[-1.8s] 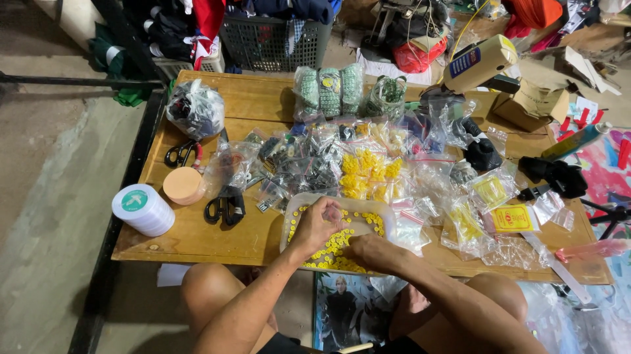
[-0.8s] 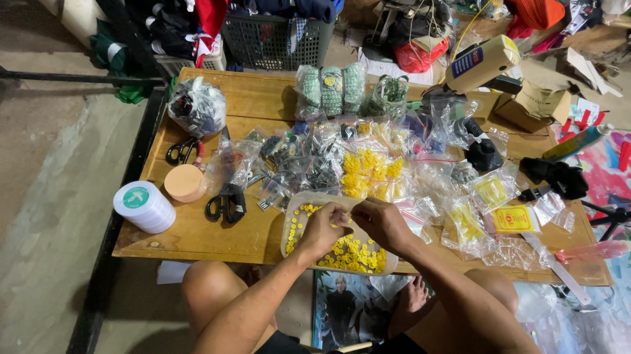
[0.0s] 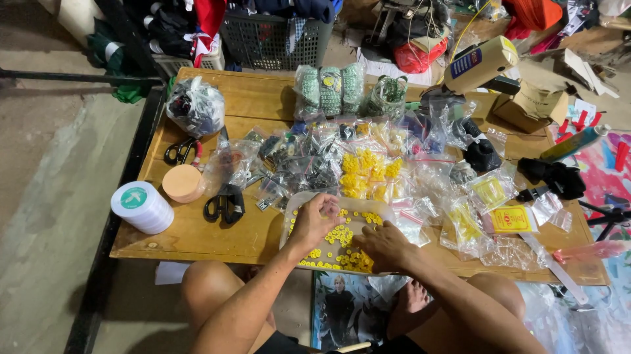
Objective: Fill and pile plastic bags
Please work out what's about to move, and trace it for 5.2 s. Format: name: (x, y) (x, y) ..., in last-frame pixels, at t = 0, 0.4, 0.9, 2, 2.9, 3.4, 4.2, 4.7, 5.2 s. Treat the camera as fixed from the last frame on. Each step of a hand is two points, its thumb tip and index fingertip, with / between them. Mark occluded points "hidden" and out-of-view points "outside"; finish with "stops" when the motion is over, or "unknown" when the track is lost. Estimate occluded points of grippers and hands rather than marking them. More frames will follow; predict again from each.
small clear zip bag: (330, 210) (331, 212) (332, 211) (343, 223) (326, 208) (332, 208) (335, 212) (345, 223) (344, 222)
left hand: (345, 223)/(337, 203) (345, 224)/(337, 206) (346, 224)/(339, 206) (360, 239)/(353, 217) (343, 216)/(333, 196) (347, 219)/(339, 199) (350, 225)/(342, 204) (361, 239)/(354, 219) (362, 236)/(353, 216)
right hand: (376, 268)/(356, 246) (369, 260)/(357, 256) (347, 263)/(332, 255) (352, 213)/(346, 209) (328, 261)/(320, 251) (373, 265)/(347, 239) (353, 246)/(348, 243) (351, 216)/(347, 205) (355, 218)/(348, 211)

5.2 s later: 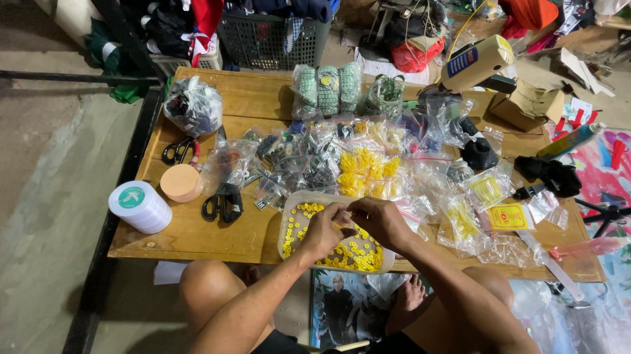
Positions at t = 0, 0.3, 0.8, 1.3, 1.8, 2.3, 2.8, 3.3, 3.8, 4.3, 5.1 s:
small clear zip bag: (343, 221) (344, 221) (343, 220) (341, 225) (340, 227) (340, 224) (341, 225) (341, 223) (342, 222) (346, 211) (393, 166)
left hand: (361, 235)/(352, 215) (363, 235)/(354, 213) (358, 223)/(352, 208) (348, 213)/(349, 212) (348, 214)/(347, 216) (344, 208)/(342, 213) (348, 214)/(348, 218) (342, 208)/(343, 214) (348, 215)/(348, 219) (331, 200)/(333, 199) (337, 205)/(342, 203)
right hand: (353, 217)/(347, 210) (351, 215)/(348, 212) (349, 218)/(348, 219) (350, 216)/(352, 202) (345, 218)/(347, 207) (348, 216)/(351, 208) (346, 219)/(347, 218) (344, 217)/(347, 214) (345, 220)/(349, 217) (352, 208)/(353, 208) (394, 192)/(395, 190)

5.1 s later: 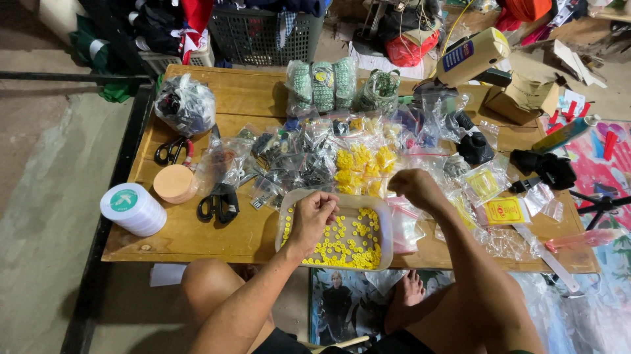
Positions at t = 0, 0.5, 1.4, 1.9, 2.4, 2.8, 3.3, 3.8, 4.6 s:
small clear zip bag: hidden (403, 214) (344, 206) (343, 209) (346, 214) (346, 216) (348, 220) (344, 217) (338, 207)
left hand: (333, 202)/(338, 200) (334, 203)/(340, 202) (349, 205)/(354, 204) (354, 211)/(345, 215) (353, 211)/(346, 216) (355, 218)/(342, 219) (356, 223)/(343, 220) (358, 228)/(348, 206) (347, 210)/(343, 203)
right hand: (390, 188)/(391, 185) (407, 212)/(410, 210) (352, 217)/(351, 196) (348, 216)/(348, 201) (350, 214)/(347, 203) (352, 218)/(351, 211) (349, 223)/(348, 221) (351, 223)/(346, 221) (352, 210)/(342, 203)

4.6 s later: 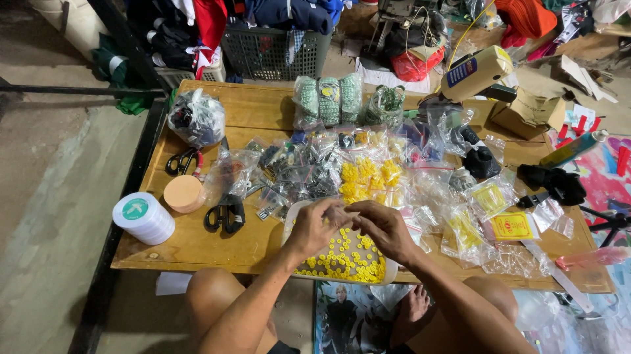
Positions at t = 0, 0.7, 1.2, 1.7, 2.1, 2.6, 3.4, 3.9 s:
small clear zip bag: (340, 215) (320, 211) (317, 209) (319, 207) (308, 219) (314, 213) stops
yellow buttons: (349, 262) (343, 264) (340, 263) (339, 267) (340, 265) (356, 263) (360, 251) (356, 255)
left hand: (349, 218)/(345, 212) (335, 210)/(331, 204) (331, 208)/(328, 203) (332, 209)/(326, 207) (312, 231)/(303, 233) (317, 223)/(310, 223) stops
right hand: (354, 218)/(344, 211) (321, 247)/(319, 247) (307, 240)/(308, 239) (312, 265)/(313, 259) (307, 266)/(305, 273) (320, 252)/(321, 260) (315, 259)/(307, 262) (343, 262)/(348, 278)

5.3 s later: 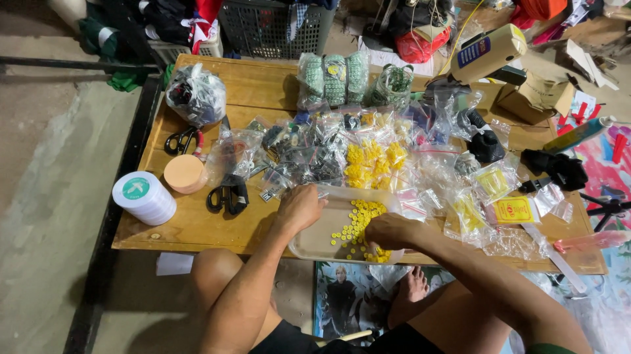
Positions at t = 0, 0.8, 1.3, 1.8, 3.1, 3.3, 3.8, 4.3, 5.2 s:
yellow buttons: (363, 228) (362, 226) (367, 223) (353, 222) (357, 217) (358, 212) (369, 212) (355, 213) (355, 219)
left hand: (326, 205)/(315, 203) (328, 206)/(317, 203) (330, 206)/(318, 203) (331, 206)/(319, 203) (332, 210)/(320, 207) (332, 210)/(321, 209) (333, 209)/(321, 207) (332, 209)/(321, 206) (341, 203)/(332, 200)
right hand: (377, 240)/(371, 250) (378, 238)/(372, 247) (379, 253)/(378, 261) (359, 232)/(344, 230) (383, 233)/(385, 236) (350, 232)/(347, 234) (329, 227)/(321, 226) (364, 233)/(361, 232) (372, 222)/(370, 216)

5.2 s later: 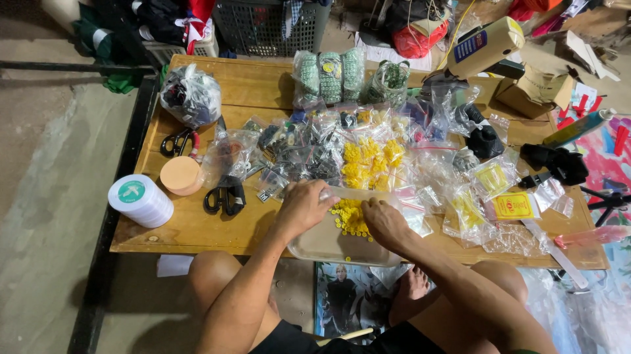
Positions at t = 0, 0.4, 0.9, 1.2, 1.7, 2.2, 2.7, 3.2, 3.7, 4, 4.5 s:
small clear zip bag: (326, 195) (342, 199) (346, 208) (343, 207) (339, 202) (329, 199) (336, 206) (341, 213) (341, 211) (339, 209) (330, 203)
left hand: (337, 200)/(329, 197) (354, 212)/(353, 194) (357, 211)/(359, 206) (358, 218)/(357, 208) (357, 214)/(354, 194) (346, 204)/(338, 192) (347, 214)/(344, 197) (354, 224)/(350, 204) (354, 223)/(350, 204) (350, 220)/(346, 204) (342, 210)/(336, 195)
right hand: (370, 219)/(368, 213) (358, 209)/(355, 198) (351, 213)/(344, 211) (355, 214)/(344, 212) (349, 208)/(338, 206) (356, 219)/(356, 209) (355, 215)/(353, 214) (355, 211)/(348, 207) (354, 203)/(348, 195) (357, 200)/(352, 194) (354, 223)/(351, 221)

